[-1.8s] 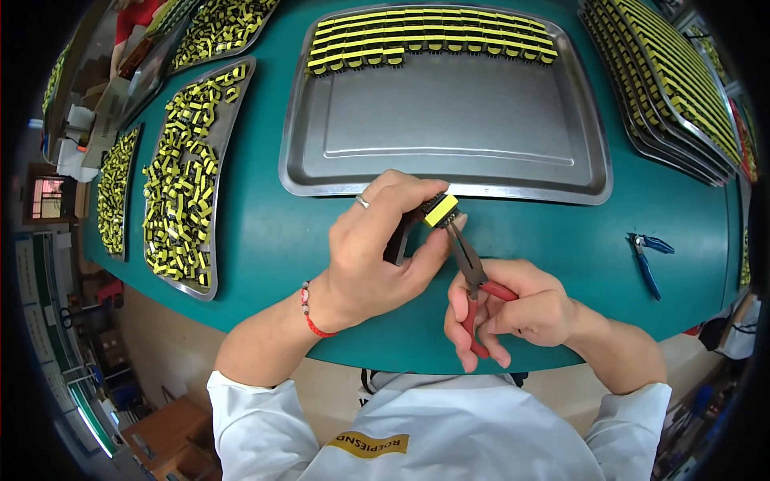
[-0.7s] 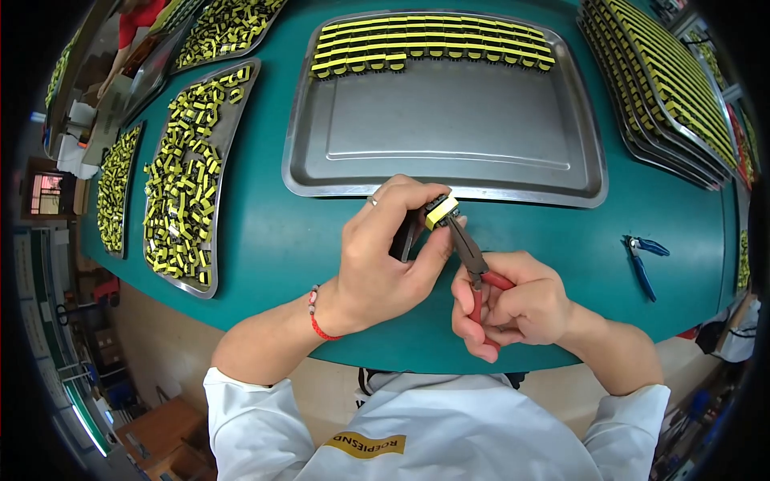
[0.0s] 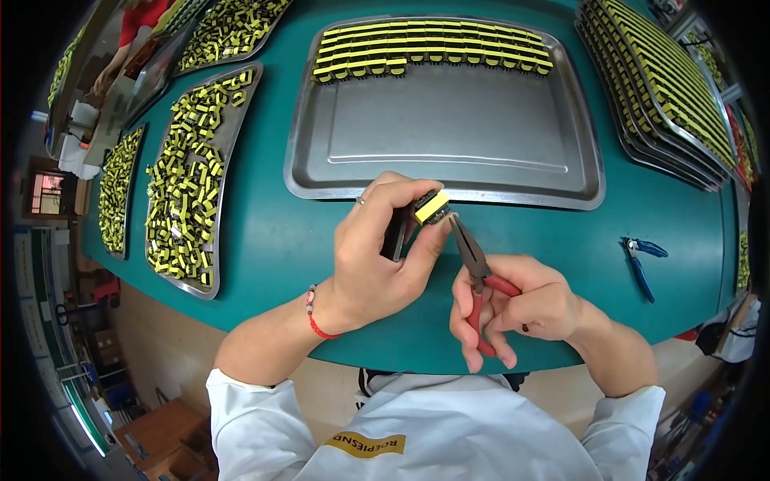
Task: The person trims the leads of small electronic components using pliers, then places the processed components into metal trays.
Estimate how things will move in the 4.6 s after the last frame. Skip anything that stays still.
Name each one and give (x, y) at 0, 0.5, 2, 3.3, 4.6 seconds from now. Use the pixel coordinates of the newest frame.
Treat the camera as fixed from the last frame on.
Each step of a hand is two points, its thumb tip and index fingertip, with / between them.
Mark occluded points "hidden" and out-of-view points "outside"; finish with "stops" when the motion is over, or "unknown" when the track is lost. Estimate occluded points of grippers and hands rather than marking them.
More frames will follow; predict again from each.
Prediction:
red-handled needle-nose pliers: (478, 269) (480, 265) (566, 217) (470, 283) (495, 257)
dark square metal plate: (396, 236) (401, 243) (409, 231) (399, 235) (418, 251)
small yellow-and-black transformer: (431, 207) (440, 218) (446, 204) (438, 211) (450, 231)
left hand: (429, 218)/(432, 188) (443, 228)/(444, 198) (452, 214)/(460, 183) (437, 224)/(435, 192) (470, 241)/(458, 221)
right hand: (512, 330)/(463, 311) (511, 319)/(471, 304) (503, 256)/(513, 210) (498, 337)/(452, 322) (458, 252)/(478, 220)

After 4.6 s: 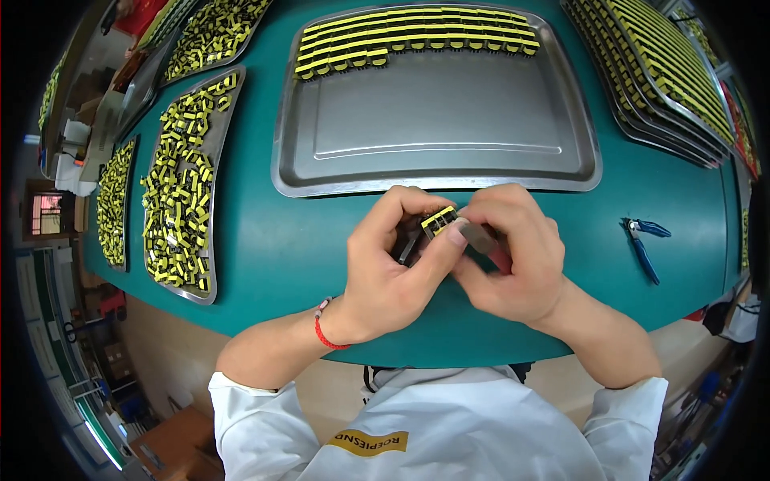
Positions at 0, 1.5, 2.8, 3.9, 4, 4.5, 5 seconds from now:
red-handled needle-nose pliers: (488, 247) (486, 244) (483, 257) (565, 200) (569, 215) (507, 272) (511, 257)
dark square metal plate: (408, 244) hidden (433, 254) (418, 242) (406, 233) hidden hidden
small yellow-and-black transformer: (440, 222) (447, 248) (437, 248) (417, 243) (415, 243) (431, 268) hidden
left hand: (461, 231)/(447, 212) (417, 201)/(478, 173) (425, 191)/(469, 185) (446, 222)/(446, 169) (442, 235)/(438, 166) (442, 245)/(463, 195) (473, 282)/(487, 177)
right hand: (451, 243)/(468, 209) (446, 265)/(451, 226) (477, 257)/(453, 232) (551, 201)/(522, 187) (537, 214)/(522, 213) (458, 293)/(450, 245) (454, 272)/(450, 228)

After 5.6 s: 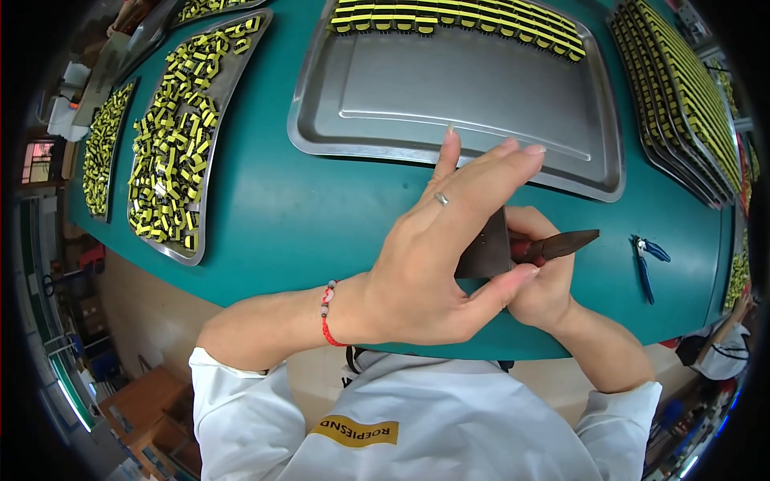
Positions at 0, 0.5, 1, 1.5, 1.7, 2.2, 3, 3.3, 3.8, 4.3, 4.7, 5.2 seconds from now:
red-handled needle-nose pliers: (541, 250) (540, 247) (548, 257) (552, 311) (553, 304) (589, 240) (493, 57) (462, 23) (484, 28) (512, 37) (542, 48) (567, 185)
dark square metal plate: (484, 244) (481, 245) (466, 239) (450, 232) (454, 227) (467, 218) hidden hidden hidden hidden hidden hidden
small yellow-and-black transformer: hidden hidden (500, 236) (517, 252) (519, 248) (550, 203) (468, 48) (458, 37) (437, 35) (454, 33) (445, 32) (445, 32)
left hand: (519, 267)/(528, 154) (508, 258)/(528, 175) (490, 200)/(508, 160) (505, 234)/(514, 228) (507, 227)/(514, 223) (504, 210)/(493, 212) (522, 301)/(496, 278) (525, 296)/(500, 277) (524, 294)/(503, 276) (525, 293)/(503, 275) (521, 278)/(503, 270) (382, 145)/(417, 130)
right hand: (484, 260)/(480, 222) (481, 261)/(484, 215) (479, 262)/(502, 222) (489, 270)/(537, 258) (488, 268)/(537, 253) (530, 229)/(570, 204) (470, 54)/(486, 45) (459, 41)/(476, 32) (438, 40)/(457, 29) (454, 41)/(468, 29) (527, 48)/(515, 70) (559, 192)/(537, 196)

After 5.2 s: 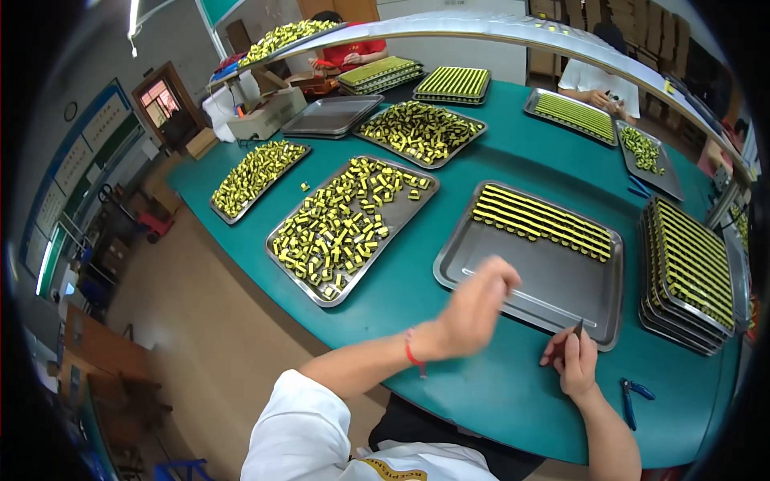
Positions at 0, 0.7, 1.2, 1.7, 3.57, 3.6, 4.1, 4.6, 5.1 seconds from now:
red-handled needle-nose pliers: (576, 335) (549, 339) (553, 335) (556, 340) (532, 363) (531, 364) (531, 365) (534, 364) (561, 354)
dark square metal plate: hidden hidden (494, 261) (511, 311) (503, 332) (504, 332) (504, 329) (505, 333) (512, 337)
small yellow-and-black transformer: hidden (379, 221) (512, 243) (531, 315) (532, 328) (533, 328) (531, 326) (534, 329) (535, 339)
left hand: (499, 285)/(512, 284) (382, 225)/(382, 215) (503, 227)/(519, 236) (538, 324)/(541, 316) (524, 335)/(543, 314) (525, 335)/(544, 314) (530, 336)/(541, 314) (524, 334)/(543, 314) (539, 345)/(541, 332)
right hand: (570, 338)/(558, 343) (543, 343)/(542, 336) (540, 348)/(542, 338) (551, 358)/(545, 348) (526, 400)/(515, 381) (528, 399)/(517, 380) (532, 400)/(514, 383) (534, 398)/(522, 383) (528, 358)/(553, 339)

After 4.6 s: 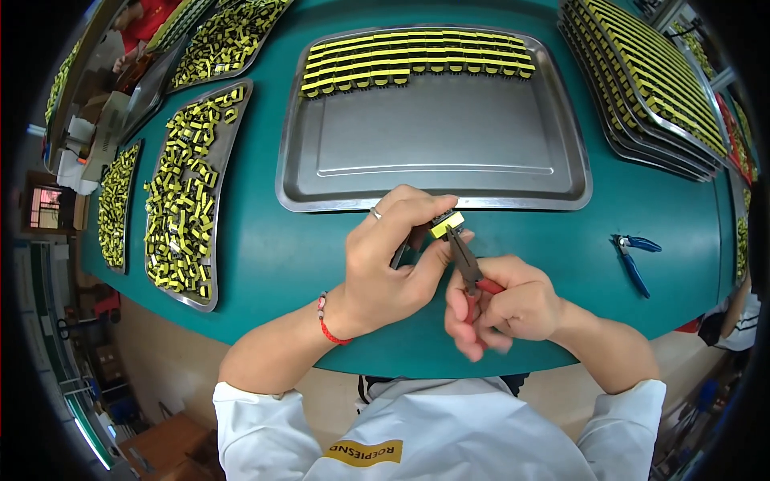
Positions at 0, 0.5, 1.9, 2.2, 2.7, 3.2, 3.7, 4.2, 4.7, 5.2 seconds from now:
red-handled needle-nose pliers: (472, 274) (508, 250) (474, 289) (472, 288) (473, 287) (470, 285) (468, 279) (517, 256) (517, 265) (499, 269)
dark square metal plate: (402, 250) (416, 250) (409, 261) (410, 264) (410, 251) (411, 250) (411, 247) (426, 262) (423, 251) (428, 259)
small yellow-and-black transformer: (446, 225) (456, 238) (443, 237) (443, 238) (440, 229) (442, 228) (441, 221) (459, 246) (464, 261) (451, 268)
left hand: (437, 233)/(449, 199) (467, 246)/(462, 223) (440, 246)/(456, 207) (442, 246)/(461, 212) (447, 238)/(456, 208) (449, 237)/(456, 206) (451, 232)/(453, 203) (473, 254)/(473, 235) (365, 177)/(468, 177) (402, 224)/(479, 202)
right hand: (493, 324)/(464, 313) (457, 271)/(484, 233) (493, 330)/(460, 318) (484, 332)/(455, 321) (488, 335)/(456, 320) (487, 331)/(458, 319) (484, 331)/(454, 314) (459, 270)/(482, 241) (462, 282)/(471, 234) (446, 290)/(461, 245)

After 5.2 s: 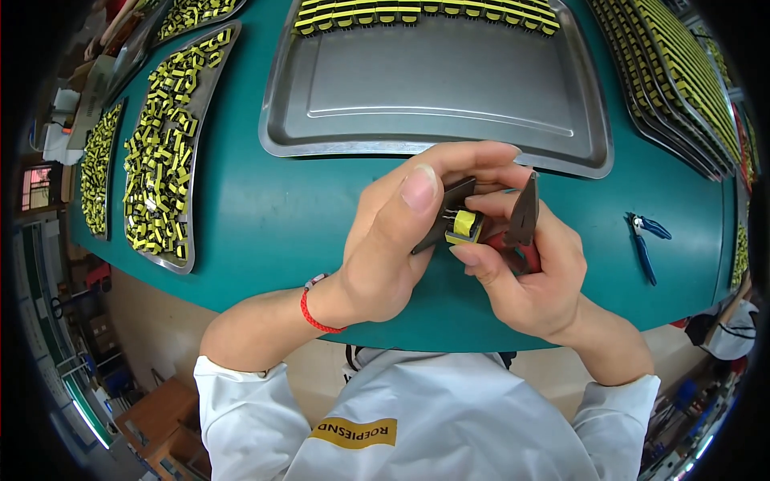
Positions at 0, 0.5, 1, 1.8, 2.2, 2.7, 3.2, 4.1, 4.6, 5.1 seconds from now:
red-handled needle-nose pliers: (520, 233) (515, 234) (535, 202) (527, 219) (534, 212) (520, 204) (526, 216) (494, 268) (491, 256) (495, 256)
dark square metal plate: (443, 214) (463, 192) (443, 206) (440, 203) (454, 209) (470, 216) (444, 218) (406, 210) (411, 220) (410, 201)
small yellow-and-black transformer: (464, 227) (465, 224) (453, 205) (451, 222) hidden hidden hidden (456, 176) (465, 186) (457, 176)
left hand: (417, 165)/(504, 153) (426, 171)/(512, 161) (460, 166)/(492, 144) (476, 213)/(478, 118) (481, 234)/(511, 129) (492, 250)/(505, 134) (480, 192)/(501, 164) (464, 195)/(466, 144) (461, 198)/(477, 156) (467, 195)/(466, 149)
right hand: (457, 253)/(478, 202) (452, 247)/(476, 206) (483, 220)/(488, 180) (470, 253)/(477, 200) (464, 242)/(478, 192) (477, 232)/(471, 190) (462, 240)/(477, 203) (507, 308)/(462, 290) (502, 306)/(473, 288) (508, 305)/(474, 287)

